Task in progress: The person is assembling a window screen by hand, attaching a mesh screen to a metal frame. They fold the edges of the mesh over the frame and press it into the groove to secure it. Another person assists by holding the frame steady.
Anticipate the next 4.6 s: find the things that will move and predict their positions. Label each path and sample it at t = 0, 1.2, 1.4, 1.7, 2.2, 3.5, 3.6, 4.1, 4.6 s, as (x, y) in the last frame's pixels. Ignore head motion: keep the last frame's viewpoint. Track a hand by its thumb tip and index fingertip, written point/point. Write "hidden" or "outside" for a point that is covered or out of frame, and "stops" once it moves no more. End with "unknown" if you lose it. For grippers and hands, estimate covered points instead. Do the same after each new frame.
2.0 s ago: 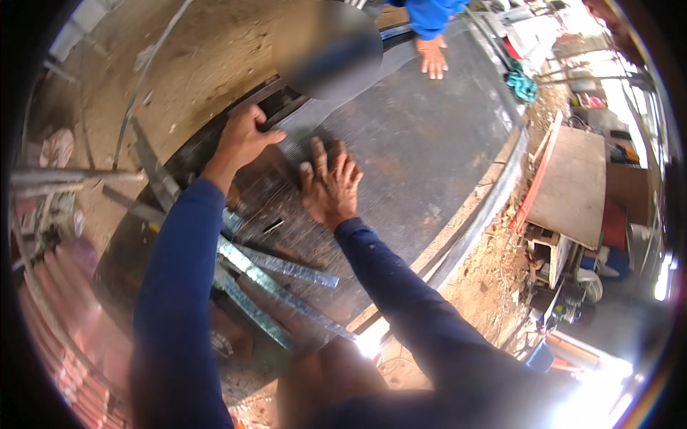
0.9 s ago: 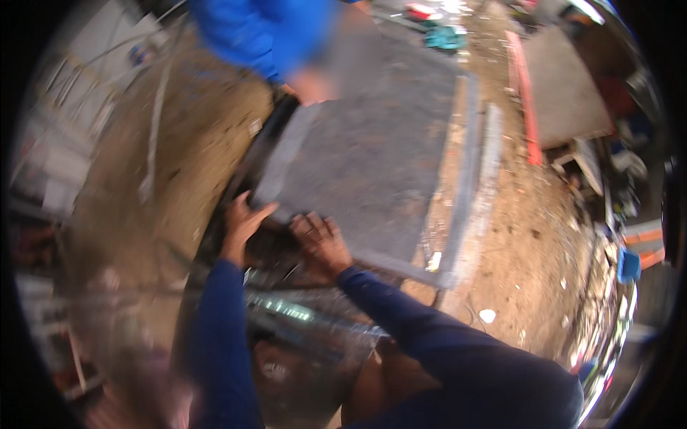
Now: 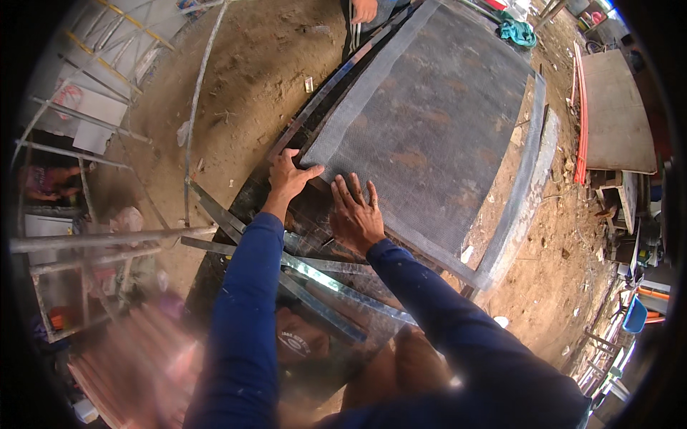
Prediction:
grey mesh screen with folded edges: (429, 131) (445, 136) (436, 136) (437, 139) (433, 138) (447, 115) (450, 116) stops
left hand: (321, 169)/(295, 151) (300, 156)/(291, 148) (292, 153)/(283, 148) (293, 161)/(285, 152) stops
right hand: (336, 215)/(337, 183) (492, 279)/(488, 274) (480, 281)/(483, 273) (479, 279)/(487, 271) (481, 278)/(488, 270) (476, 284)/(482, 277) stops

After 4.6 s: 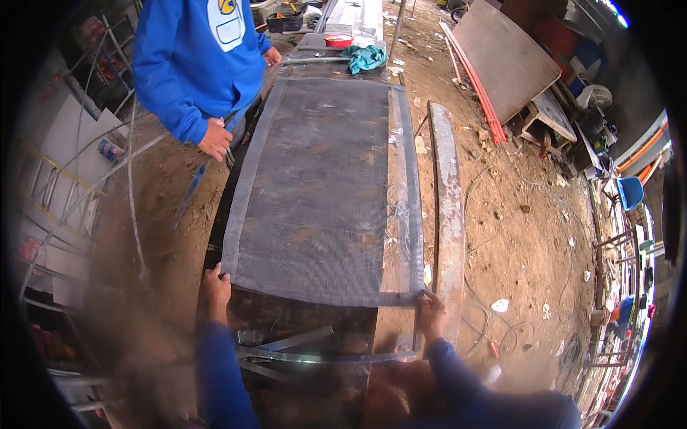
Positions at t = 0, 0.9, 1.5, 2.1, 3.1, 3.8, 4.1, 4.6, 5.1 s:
grey mesh screen with folded edges: (325, 180) (325, 189) (332, 207) (331, 206) (323, 188) (320, 159) (323, 178) stops
left hand: (228, 276)/(219, 263) (302, 290)/(272, 283) (348, 303)/(342, 309) (347, 305)/(340, 312) (349, 318)/(345, 323) (279, 336)/(282, 346) (287, 321)/(285, 329) (250, 287)/(250, 301) (254, 297)/(253, 311)
right hand: (419, 299)/(424, 291) (418, 296)/(421, 299) (421, 301)/(428, 302) (420, 300)/(430, 298) (413, 118)/(415, 122) (309, 78)/(309, 79) (298, 83)/(300, 84) (299, 77)/(297, 76) (298, 76)/(297, 75)

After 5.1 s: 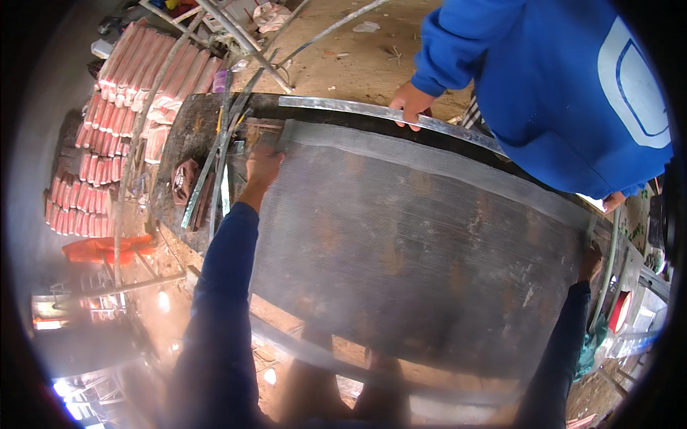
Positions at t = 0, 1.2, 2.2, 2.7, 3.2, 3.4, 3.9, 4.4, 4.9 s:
grey mesh screen with folded edges: (413, 263) (388, 275) (450, 268) (448, 265) (422, 261) (417, 266) (408, 259) (405, 255) (419, 263)
left hand: (282, 155)/(272, 152) (214, 274)/(213, 267) (233, 290)/(236, 289) (235, 293)/(237, 296) (238, 296)/(240, 296) (242, 298)/(241, 294) (253, 262)/(247, 256) (250, 261)/(246, 254) (245, 262)/(245, 256)
right hand: (589, 243)/(592, 241) (559, 383)/(565, 378) (507, 388)/(509, 387) (509, 388)/(511, 387) (506, 386)/(507, 385) (526, 380)/(531, 378) (536, 359)/(541, 352) (536, 355)/(539, 351) (530, 359)/(535, 354)

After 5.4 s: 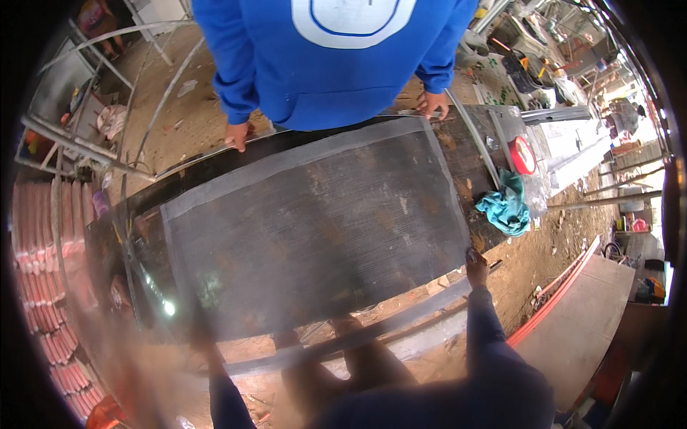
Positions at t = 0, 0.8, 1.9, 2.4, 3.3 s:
grey mesh screen with folded edges: (320, 245) (332, 240) (319, 254) (305, 248) (299, 239)
left hand: (198, 326)/(194, 324) (187, 334)/(185, 331) (215, 365)/(213, 363) (216, 370)/(206, 370) (217, 354)/(227, 346)
right hand: (469, 254)/(473, 249) (483, 265)/(485, 260) (473, 280)/(476, 277) (477, 283)/(475, 282) (439, 283)/(432, 283)

